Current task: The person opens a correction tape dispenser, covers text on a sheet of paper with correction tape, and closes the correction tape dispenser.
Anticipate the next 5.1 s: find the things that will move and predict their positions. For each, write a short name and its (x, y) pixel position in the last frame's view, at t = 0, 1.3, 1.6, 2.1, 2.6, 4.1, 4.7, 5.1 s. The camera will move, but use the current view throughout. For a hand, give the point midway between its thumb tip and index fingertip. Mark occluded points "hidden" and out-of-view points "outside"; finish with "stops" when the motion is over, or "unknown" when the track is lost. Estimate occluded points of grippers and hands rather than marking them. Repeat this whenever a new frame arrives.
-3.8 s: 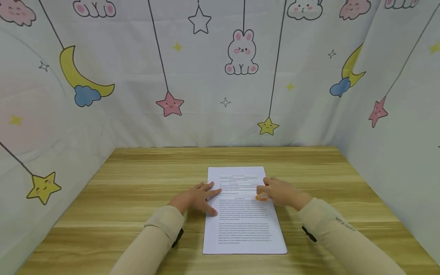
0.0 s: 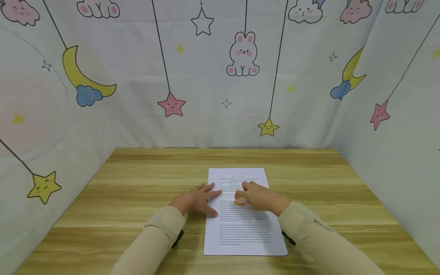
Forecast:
orange correction tape dispenser: (241, 202) (252, 202) (255, 202) (260, 201) (267, 201) (265, 196) (236, 199) (229, 203)
right hand: (238, 199) (247, 199) (251, 198) (258, 199) (263, 198) (262, 194) (233, 197) (225, 199)

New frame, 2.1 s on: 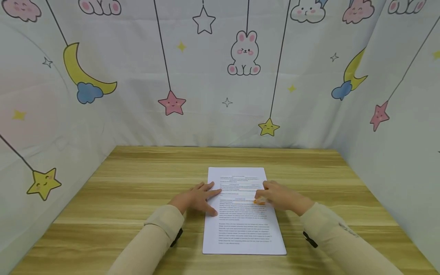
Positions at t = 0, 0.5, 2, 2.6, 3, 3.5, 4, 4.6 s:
orange correction tape dispenser: (260, 201) (266, 201) (265, 196) (236, 199) (228, 202) stops
right hand: (257, 198) (263, 198) (262, 193) (233, 196) (224, 198) stops

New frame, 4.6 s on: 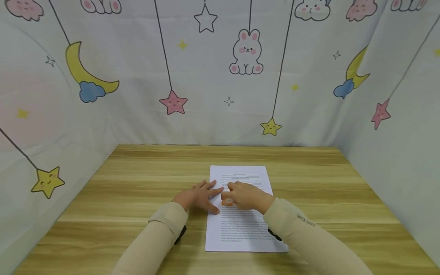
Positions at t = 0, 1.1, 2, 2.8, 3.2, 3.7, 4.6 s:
orange correction tape dispenser: (228, 202) (234, 202) (241, 202) (245, 202) (247, 202) (252, 202) (264, 198)
right hand: (225, 200) (230, 199) (236, 201) (242, 199) (244, 200) (247, 201) (261, 196)

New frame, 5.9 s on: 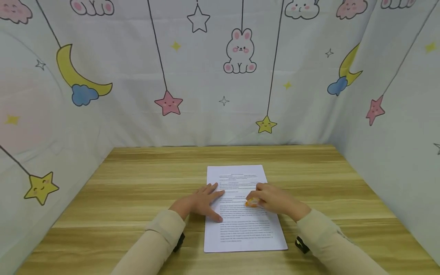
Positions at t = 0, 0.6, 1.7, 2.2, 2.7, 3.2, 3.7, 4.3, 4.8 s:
orange correction tape dispenser: (252, 202) (256, 201) (258, 204) (258, 204) (265, 203) (270, 203) (272, 203) (277, 200) (275, 200)
right hand: (249, 200) (253, 198) (253, 202) (253, 202) (259, 202) (265, 202) (267, 201) (273, 196) (271, 196)

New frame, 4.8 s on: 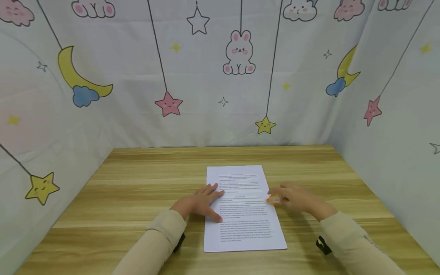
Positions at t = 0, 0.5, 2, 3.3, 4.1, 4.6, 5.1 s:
orange correction tape dispenser: (274, 199) (259, 199) (227, 204) (231, 206) (238, 206) (244, 205) (247, 205)
right hand: (270, 195) (256, 196) (223, 202) (227, 203) (235, 203) (240, 202) (243, 203)

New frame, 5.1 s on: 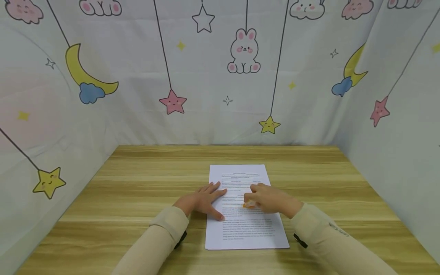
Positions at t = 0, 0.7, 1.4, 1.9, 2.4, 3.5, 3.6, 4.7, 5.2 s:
orange correction tape dispenser: (250, 204) (252, 194) (264, 199) (261, 205) (258, 206) (264, 204) (262, 205) stops
right hand: (246, 202) (250, 192) (261, 198) (258, 201) (255, 202) (261, 200) (259, 201) (253, 204) (256, 203)

